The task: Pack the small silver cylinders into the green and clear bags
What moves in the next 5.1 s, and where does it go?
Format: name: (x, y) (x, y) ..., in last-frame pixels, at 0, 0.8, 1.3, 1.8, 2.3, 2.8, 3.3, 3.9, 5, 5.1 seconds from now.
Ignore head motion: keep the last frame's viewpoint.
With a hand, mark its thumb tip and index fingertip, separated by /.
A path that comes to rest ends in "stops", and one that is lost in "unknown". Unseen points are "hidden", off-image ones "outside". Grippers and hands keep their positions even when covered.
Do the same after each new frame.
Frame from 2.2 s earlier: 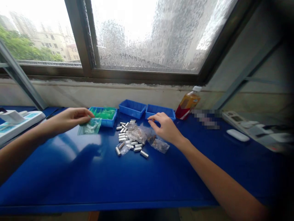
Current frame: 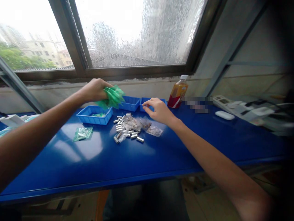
bunch of green bags: (112, 97) (125, 120) (124, 122) (125, 125) (130, 121) (123, 126) (135, 126) (129, 129) (132, 138) (132, 138)
blue plastic bin: (95, 115) (95, 115) (104, 114) (99, 115) stops
green bag of cylinders: (99, 115) (99, 115) (112, 115) (128, 116) hidden hidden hidden hidden hidden hidden
left hand: (113, 97)/(116, 94) (110, 99)/(107, 99) (108, 117)/(107, 116) (130, 119)/(127, 112) (134, 131)/(129, 118) (98, 119)/(102, 117) (131, 126)/(126, 115) (121, 124)/(124, 117) (124, 111)/(126, 113) (125, 113)/(126, 112)
right hand: (145, 108)/(143, 108) (136, 121)/(136, 115) (136, 121)/(135, 116) (137, 121)/(136, 117) (140, 117)/(136, 113) (126, 125)/(123, 117) (133, 122)/(130, 114) (135, 119)/(134, 116) (137, 116)/(129, 114) (135, 114)/(131, 115)

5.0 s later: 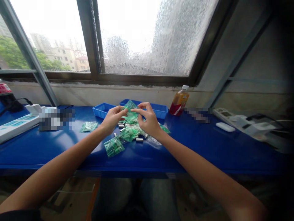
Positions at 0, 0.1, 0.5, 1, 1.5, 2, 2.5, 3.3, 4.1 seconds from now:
blue plastic bin: (104, 111) (104, 111) (104, 111) (111, 112) (109, 112) (104, 115) stops
green bag of cylinders: (130, 109) (130, 108) (133, 108) (115, 100) hidden hidden hidden hidden hidden
green bag of cylinders: (114, 146) (114, 146) (114, 146) (114, 146) (114, 148) (124, 114) (125, 109) (108, 99) (104, 111)
left hand: (128, 108)/(129, 111) (128, 111)/(129, 110) (128, 113)/(127, 105) (106, 106)/(104, 102) (110, 114)/(109, 112) (114, 102)/(118, 109) (122, 110)/(122, 109) (109, 103)/(106, 100) (120, 118)/(120, 119)
right hand: (138, 114)/(132, 112) (136, 112)/(133, 113) (138, 111)/(135, 108) (120, 104)/(119, 102) (116, 155)/(110, 141) (127, 117)/(123, 113) (127, 109)/(126, 112) (130, 114)/(128, 113) (131, 112)/(131, 107)

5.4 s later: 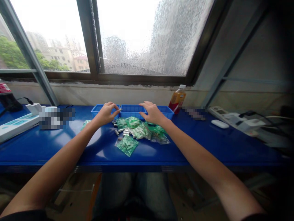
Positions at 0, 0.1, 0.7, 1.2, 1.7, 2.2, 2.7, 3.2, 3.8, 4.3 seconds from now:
small silver cylinder: (120, 110) (124, 113) (128, 112) (143, 109) hidden hidden hidden hidden hidden hidden
green bag of cylinders: hidden hidden hidden hidden (119, 121) (127, 112) (128, 111) (132, 111) (114, 98) (104, 112)
left hand: (120, 112)/(119, 111) (123, 114)/(123, 114) (127, 113)/(127, 113) (125, 120)/(124, 118) (121, 123)/(122, 116) (124, 114)/(129, 115) (124, 105)/(126, 111) (132, 118)/(133, 113) (111, 100)/(113, 97) (128, 117)/(130, 116)
right hand: (139, 113)/(138, 106) (134, 115)/(132, 108) (129, 114)/(129, 112) (142, 108)/(143, 109) (143, 110)/(143, 112) (131, 109)/(131, 114) (135, 111)/(133, 112) (134, 109)/(134, 111) (133, 115)/(131, 113) (134, 121)/(132, 115)

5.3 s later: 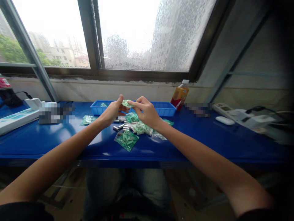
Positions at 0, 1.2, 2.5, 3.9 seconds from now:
green bag of cylinders: hidden (132, 105) (125, 100) (103, 105)
left hand: (127, 99)/(131, 106) (126, 107)/(127, 107) (124, 99)/(121, 102) (130, 108)/(131, 107)
right hand: (134, 106)/(128, 103) (134, 102)/(134, 111) (138, 106)/(130, 105) (133, 102)/(133, 110)

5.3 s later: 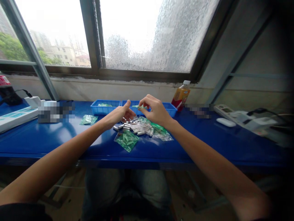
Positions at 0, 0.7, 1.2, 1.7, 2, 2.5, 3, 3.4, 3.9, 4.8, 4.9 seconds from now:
green bag of cylinders: (136, 107) (134, 106) (107, 104) hidden hidden hidden hidden hidden hidden hidden hidden
green bag of cylinders: hidden hidden hidden (143, 120) (140, 115) (131, 109) (132, 108) (131, 108) (137, 106) (112, 94) (110, 105)
left hand: (133, 103)/(135, 116) (131, 103)/(134, 111) (110, 99)/(108, 93) (131, 116)/(132, 113) (132, 115)/(133, 114) (133, 107)/(133, 110) (128, 99)/(128, 108) (131, 103)/(131, 110) (129, 109)/(136, 106) (112, 96)/(112, 92) (109, 99)/(107, 89)
right hand: (140, 108)/(139, 108) (138, 105)/(135, 105) (142, 109)/(139, 107) (140, 124)/(147, 125) (139, 118)/(140, 118) (135, 111)/(134, 109) (135, 109)/(137, 112) (138, 111)/(135, 110) (140, 99)/(133, 112) (145, 107)/(139, 107) (149, 110)/(147, 111)

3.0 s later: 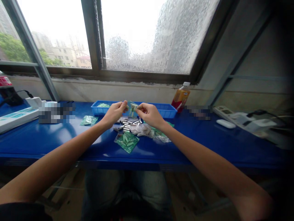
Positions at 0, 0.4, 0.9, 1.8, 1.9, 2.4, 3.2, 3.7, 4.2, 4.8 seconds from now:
green bag of cylinders: (132, 109) (132, 109) (137, 107) (113, 95) (110, 106) hidden hidden hidden hidden hidden
green bag of cylinders: hidden hidden hidden (151, 121) (151, 121) (145, 116) (136, 108) (133, 112) (137, 107) (123, 103)
left hand: (128, 100)/(128, 110) (131, 105)/(131, 111) (129, 110)/(137, 107) (112, 97)/(113, 93) (109, 100)/(107, 90) (122, 107)/(122, 104) (133, 112)/(138, 109) (130, 105)/(132, 110) (134, 113)/(135, 111) (118, 102)/(119, 103)
right hand: (135, 110)/(137, 113) (138, 112)/(135, 111) (140, 100)/(134, 113) (145, 108)/(139, 108) (149, 111)/(147, 112) (147, 117)/(145, 115) (139, 104)/(135, 113) (142, 110)/(135, 109) (139, 105)/(136, 114) (135, 114)/(130, 111)

